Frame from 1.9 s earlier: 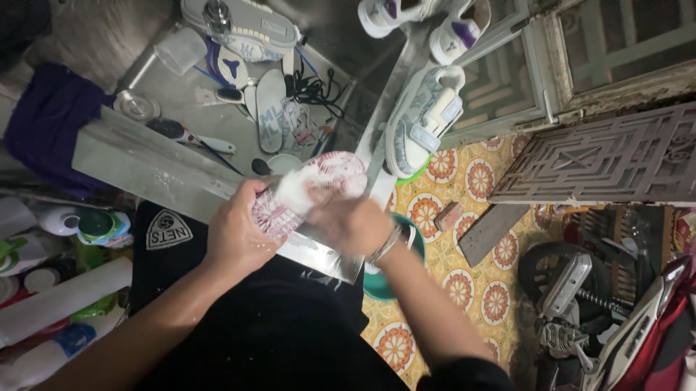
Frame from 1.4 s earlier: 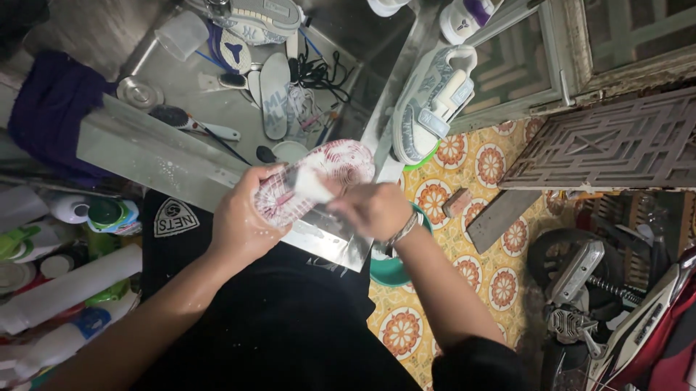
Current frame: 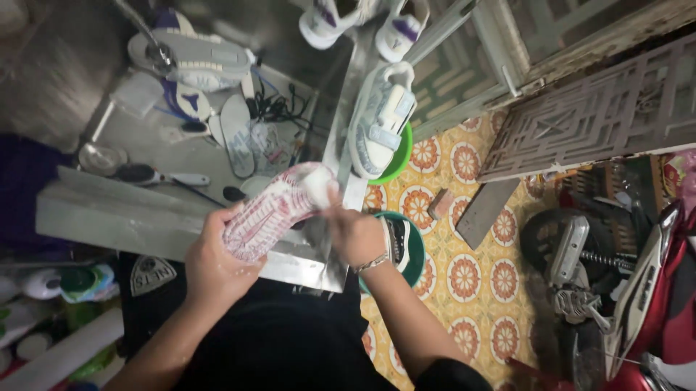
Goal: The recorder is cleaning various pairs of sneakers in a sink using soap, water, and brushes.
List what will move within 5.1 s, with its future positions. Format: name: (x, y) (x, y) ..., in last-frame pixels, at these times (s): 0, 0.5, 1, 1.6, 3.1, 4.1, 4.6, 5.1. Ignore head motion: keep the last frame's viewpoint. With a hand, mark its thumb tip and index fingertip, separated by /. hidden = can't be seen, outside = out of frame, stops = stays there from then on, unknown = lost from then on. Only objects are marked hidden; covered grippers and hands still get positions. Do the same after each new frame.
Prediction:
red, black and white sneaker: (277, 211) (261, 196) (219, 183) (227, 190) (246, 178) (240, 166) (244, 175) (248, 172)
white scrub brush: (321, 192) (331, 156) (285, 122) hidden (283, 144) (254, 157) (272, 132) (289, 115)
left hand: (262, 251)/(234, 209) (271, 255)/(210, 234) (232, 178)/(219, 138) (243, 173)/(221, 134) (240, 110)/(261, 113) (226, 104)/(258, 109) (228, 112)/(259, 108) (236, 115)/(268, 112)
right hand: (319, 224)/(318, 202) (285, 174)/(292, 165) (254, 168)/(252, 144) (275, 198)/(276, 192) (281, 177)/(284, 177) (285, 185)/(269, 139) (290, 163)/(276, 124) (302, 153)/(302, 148)

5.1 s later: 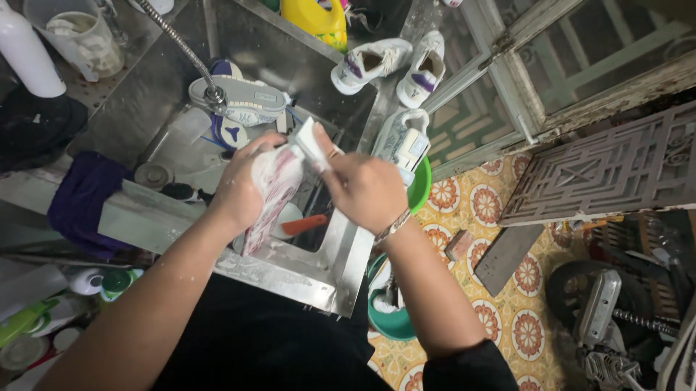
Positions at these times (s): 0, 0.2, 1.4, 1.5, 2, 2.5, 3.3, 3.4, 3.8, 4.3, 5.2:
red, black and white sneaker: (272, 195) (266, 194) (263, 192) (260, 189) (261, 183) (259, 174) (257, 173) (258, 179) (255, 173) (255, 174) (249, 171)
white scrub brush: (312, 148) (280, 183) (305, 175) (297, 176) (294, 188) (272, 207) (268, 219) (280, 213) (272, 218) (279, 210) (264, 219)
left hand: (267, 146)/(294, 145) (274, 145)/(295, 150) (266, 138)/(283, 138) (263, 135)/(281, 138) (276, 150)/(272, 129) (271, 145)/(266, 125) (269, 174)/(257, 127) (265, 175)/(254, 127) (261, 177)/(252, 131) (262, 176)/(248, 126) (253, 176)/(243, 124)
right hand: (320, 181)/(321, 177) (300, 213)/(283, 178) (308, 206)/(295, 170) (303, 207)/(294, 167) (291, 214)/(290, 196) (278, 229)/(275, 209) (270, 239)/(272, 222) (278, 233)/(275, 232) (278, 237)/(276, 213) (280, 231)/(278, 217) (273, 239)/(270, 232)

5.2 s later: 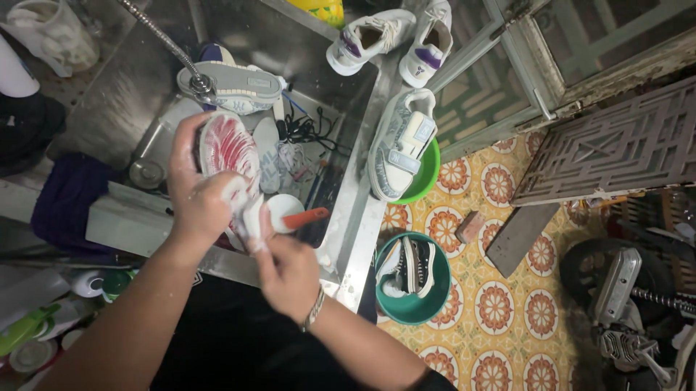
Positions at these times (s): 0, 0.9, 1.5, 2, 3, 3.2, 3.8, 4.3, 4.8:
red, black and white sneaker: (231, 172) (182, 273) (178, 284) (187, 279) (193, 276) (204, 269) (195, 268) (201, 265) (210, 265)
white scrub brush: (253, 220) (279, 221) (253, 247) (270, 224) (259, 249) (288, 218) (248, 251) (237, 326) (249, 284)
left hand: (236, 177)/(220, 120) (186, 291)/(151, 258) (183, 335)/(169, 324) (190, 342)/(181, 335) (190, 336)/(178, 332) (183, 342)/(178, 339) (205, 336)/(184, 330) (232, 322)/(183, 289) (222, 322)/(182, 296)
right hand: (264, 241)/(261, 233) (285, 243)/(284, 225) (277, 263)/(252, 235) (291, 251)/(275, 244) (289, 265)/(273, 255) (299, 240)/(290, 219) (264, 278)/(251, 244) (253, 341)/(245, 305) (265, 306)/(253, 275)

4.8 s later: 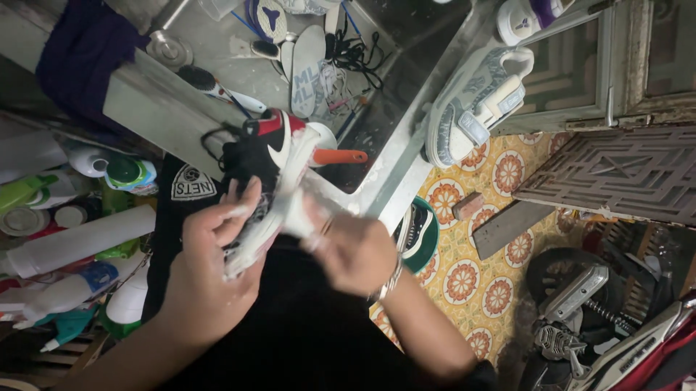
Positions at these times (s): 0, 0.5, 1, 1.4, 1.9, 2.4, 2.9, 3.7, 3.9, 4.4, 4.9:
red, black and white sneaker: (266, 185) (246, 190) (244, 189) (236, 172) (213, 134) (234, 155) (262, 145) (302, 129) (282, 136) (242, 153) (279, 144)
white scrub brush: (296, 215) (285, 190) (317, 157) (315, 148) (318, 180) (351, 181) (336, 202) (369, 129) (313, 142) (299, 143) (269, 198)
left hand: (265, 248)/(236, 211) (236, 251)/(204, 214) (228, 253)/(206, 213) (193, 219)/(205, 177) (293, 196)/(315, 143) (320, 187)/(343, 130) (349, 200)/(369, 143) (327, 177)/(322, 100) (281, 189)/(243, 117) (238, 213)/(207, 151) (276, 209)/(253, 149)
right hand: (308, 242)/(302, 206) (319, 205)/(299, 172) (325, 182)/(313, 165) (328, 174)/(322, 162) (330, 204)/(332, 196) (353, 203)/(358, 167) (352, 223)/(347, 194) (367, 165)/(375, 130) (319, 157)/(327, 141) (316, 152)/(316, 146) (296, 214)/(295, 184)

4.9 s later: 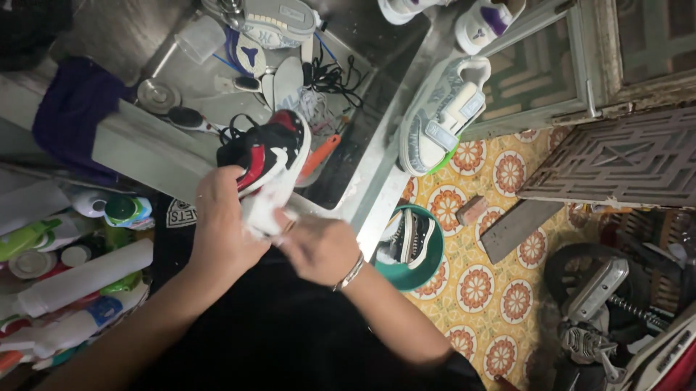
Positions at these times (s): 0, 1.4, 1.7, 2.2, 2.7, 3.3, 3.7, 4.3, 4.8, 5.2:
red, black and white sneaker: (266, 163) (235, 229) (233, 225) (233, 216) (231, 217) (208, 181) (202, 180) (216, 183) (216, 201) (228, 188)
white scrub brush: (264, 215) (322, 169) (324, 165) (299, 204) (288, 203) (298, 105) (311, 106) (311, 106) hidden hidden
orange-handled brush: (320, 155) (320, 155) (320, 155) (320, 155) (320, 155) (320, 155) (320, 154) (321, 152) (328, 159) (262, 191)
left hand: (269, 224)/(241, 169) (186, 284)/(182, 237) (183, 280)/(178, 227) (190, 278)/(182, 224) (188, 273)/(178, 230) (152, 254)/(149, 231) (146, 251)/(156, 227) (167, 248)/(168, 239) (194, 256)/(191, 237) (217, 200)/(240, 192)
right hand: (289, 228)/(286, 199) (321, 205)/(316, 187) (321, 199)/(320, 191) (318, 221)/(312, 207) (306, 215)/(306, 198) (308, 163)/(314, 138) (306, 173)/(305, 162) (326, 168)/(336, 142) (326, 178)/(330, 158) (275, 208)/(276, 176)

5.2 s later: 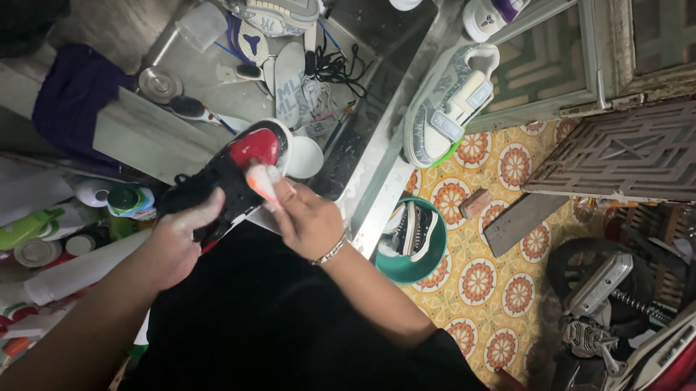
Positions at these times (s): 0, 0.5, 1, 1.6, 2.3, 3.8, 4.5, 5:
red, black and white sneaker: (228, 182) (240, 182) (243, 181) (240, 183) (239, 177) (245, 173) stops
orange-handled brush: (264, 185) (310, 148) (260, 193) (239, 220) (262, 202) (259, 191) (253, 217) (297, 181)
left hand: (218, 194)/(241, 186) (207, 175)/(246, 176) (206, 168)/(243, 167) (149, 154)/(236, 155) (157, 142)/(234, 139) (172, 133)/(246, 137) (167, 132)/(244, 136) (176, 142)/(246, 143)
right hand: (276, 202)/(277, 171) (300, 174)/(305, 156) (271, 205)/(272, 179) (259, 231)/(256, 208) (280, 218)/(271, 205) (274, 207)/(265, 186) (276, 223)/(267, 200) (289, 204)/(295, 180)

